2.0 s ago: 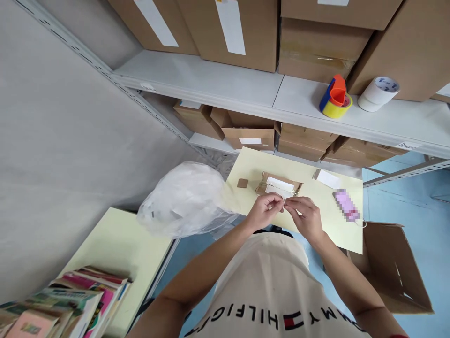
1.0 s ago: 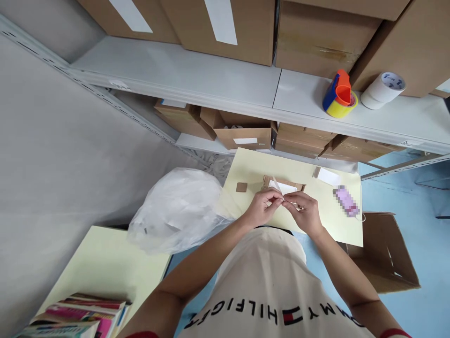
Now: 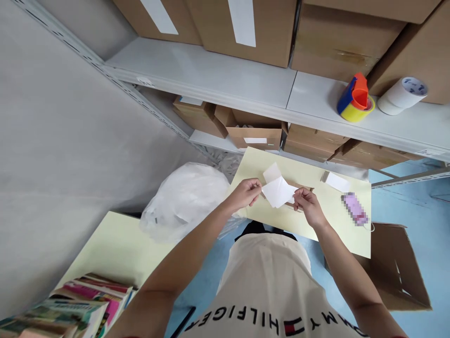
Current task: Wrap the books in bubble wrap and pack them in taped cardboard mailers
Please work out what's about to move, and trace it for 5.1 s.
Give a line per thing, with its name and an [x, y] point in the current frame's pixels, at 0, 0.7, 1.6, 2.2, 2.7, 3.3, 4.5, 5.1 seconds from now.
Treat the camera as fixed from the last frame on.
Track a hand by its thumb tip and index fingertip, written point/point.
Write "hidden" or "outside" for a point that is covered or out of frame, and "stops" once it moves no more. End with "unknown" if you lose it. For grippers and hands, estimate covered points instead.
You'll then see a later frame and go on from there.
white adhesive label: [283, 192] [292, 179] [288, 191] [282, 217] [283, 205] [284, 203] [283, 193] [292, 197]
label backing paper: [271, 178] [223, 126] hidden hidden hidden hidden hidden hidden
left hand: [263, 190]/[259, 193] [214, 130]/[212, 127] [275, 182]/[271, 189] [276, 201]/[274, 199] [276, 190]/[272, 183] [276, 188]/[270, 180] [276, 189]/[270, 176] [285, 201]/[284, 181]
right hand: [293, 193]/[296, 198] [286, 176]/[288, 183] [297, 197]/[298, 188] [302, 210]/[299, 211] [300, 196]/[298, 199] [299, 197]/[298, 197] [303, 203]/[310, 195] [315, 215]/[316, 207]

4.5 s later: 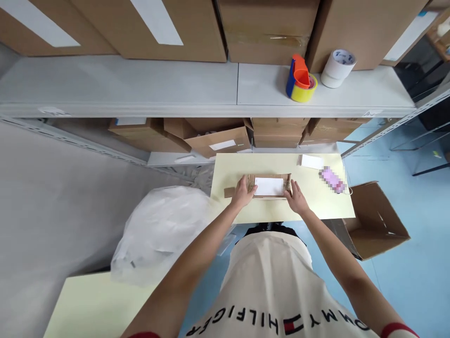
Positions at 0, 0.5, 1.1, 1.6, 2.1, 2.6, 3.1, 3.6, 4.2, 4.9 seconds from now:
white adhesive label: [269, 187] [277, 188] [307, 215] [350, 232] [356, 216] stops
small taped cardboard mailer: [269, 187] [277, 189] [310, 215] [355, 234] [356, 216] stops
left hand: [255, 186]/[246, 176] [266, 194]/[261, 176] [327, 213]/[322, 191] [398, 238]/[389, 215] [365, 220]/[361, 210] [276, 209]/[273, 201] [248, 249]/[241, 241] [225, 291]/[215, 283] outside outside
right hand: [284, 190]/[290, 180] [297, 197]/[297, 190] [358, 235]/[355, 229] [413, 262]/[418, 263] [382, 235]/[380, 230] [293, 203]/[290, 198] [267, 226]/[258, 222] [239, 256]/[230, 256] outside outside

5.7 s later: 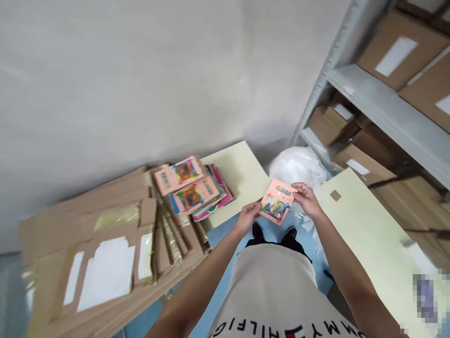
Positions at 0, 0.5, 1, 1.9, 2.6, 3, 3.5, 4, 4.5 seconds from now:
small pink picture book: [278, 202] [357, 221] [397, 233] [405, 217] [417, 230] [417, 234] [423, 236] [424, 237] [412, 231]
left hand: [263, 203]/[263, 210] [346, 222]/[339, 221] [387, 228]/[371, 226] [382, 213]/[380, 213] [400, 223]/[389, 223] [399, 228]/[389, 225] [403, 231]/[392, 228] [402, 227]/[397, 223] [404, 228]/[390, 226]
right hand: [292, 193]/[292, 188] [377, 219]/[368, 214] [423, 234]/[407, 229] [433, 221]/[422, 222] [443, 233]/[432, 232] [448, 237]/[434, 235] outside/[441, 232] [447, 232]/[428, 228] [434, 242]/[422, 234]

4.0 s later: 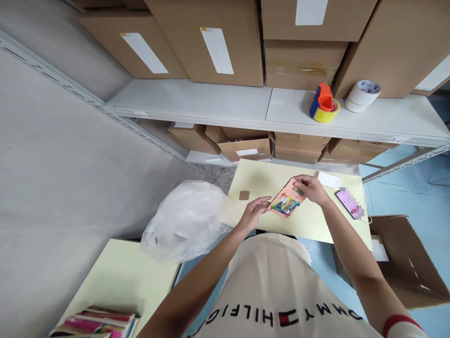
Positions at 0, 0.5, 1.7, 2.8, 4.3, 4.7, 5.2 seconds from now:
small pink picture book: [288, 198] [284, 197] [257, 200] [244, 174] hidden [248, 173] [248, 173]
orange and blue tape dispenser: [324, 103] [324, 103] hidden hidden [325, 101] [340, 149] [325, 203]
left hand: [270, 206]/[273, 199] [272, 204]/[273, 204] [253, 213]/[251, 205] [239, 189]/[239, 181] [320, 97]/[320, 98] [324, 161]/[321, 153] [319, 206]/[318, 206]
right hand: [292, 184]/[290, 184] [298, 193]/[298, 185] [264, 205]/[265, 204] [251, 185]/[251, 179] [326, 104]/[328, 105] [338, 169]/[347, 157] [325, 215]/[330, 209]

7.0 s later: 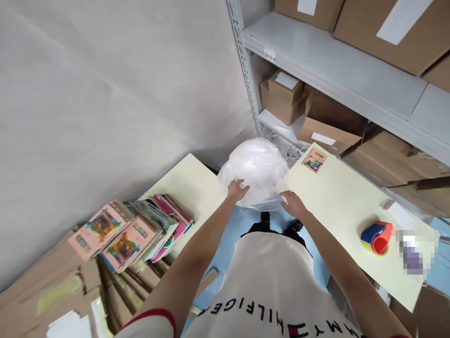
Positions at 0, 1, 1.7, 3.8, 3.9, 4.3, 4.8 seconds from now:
bubble wrap sheet: hidden [245, 173] [282, 179] [331, 201] [329, 200] [322, 201] [320, 202]
left hand: [249, 188]/[246, 182] [232, 177]/[226, 150] [281, 173]/[289, 160] [303, 200]/[313, 197] [302, 205]/[311, 198] [304, 202]/[306, 185] [301, 205]/[302, 187]
right hand: [282, 202]/[277, 196] [267, 168]/[267, 169] [307, 179]/[305, 178] [354, 225]/[353, 228] [352, 228]/[353, 225] [331, 222]/[342, 213] [331, 220]/[339, 212]

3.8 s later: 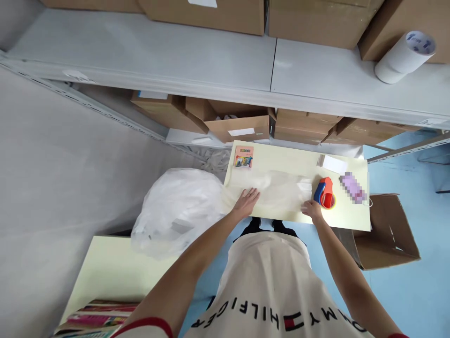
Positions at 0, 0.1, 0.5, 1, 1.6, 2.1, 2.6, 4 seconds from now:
small pink picture book: [243, 157] [243, 157] [243, 157] [243, 157] [242, 159] [243, 156] [286, 195] [298, 200]
left hand: [251, 205]/[261, 194] [253, 209]/[260, 196] [256, 204]/[251, 185] [255, 208]/[249, 189] [236, 166]/[235, 160] [238, 166]/[239, 159] [275, 201]/[277, 192] [291, 216]/[293, 205]
right hand: [302, 199]/[303, 202] [302, 203]/[304, 198] [289, 204]/[294, 190] [287, 203]/[292, 191] [247, 165]/[249, 164] [250, 162]/[254, 159] [293, 201]/[294, 197] [301, 206]/[303, 200]

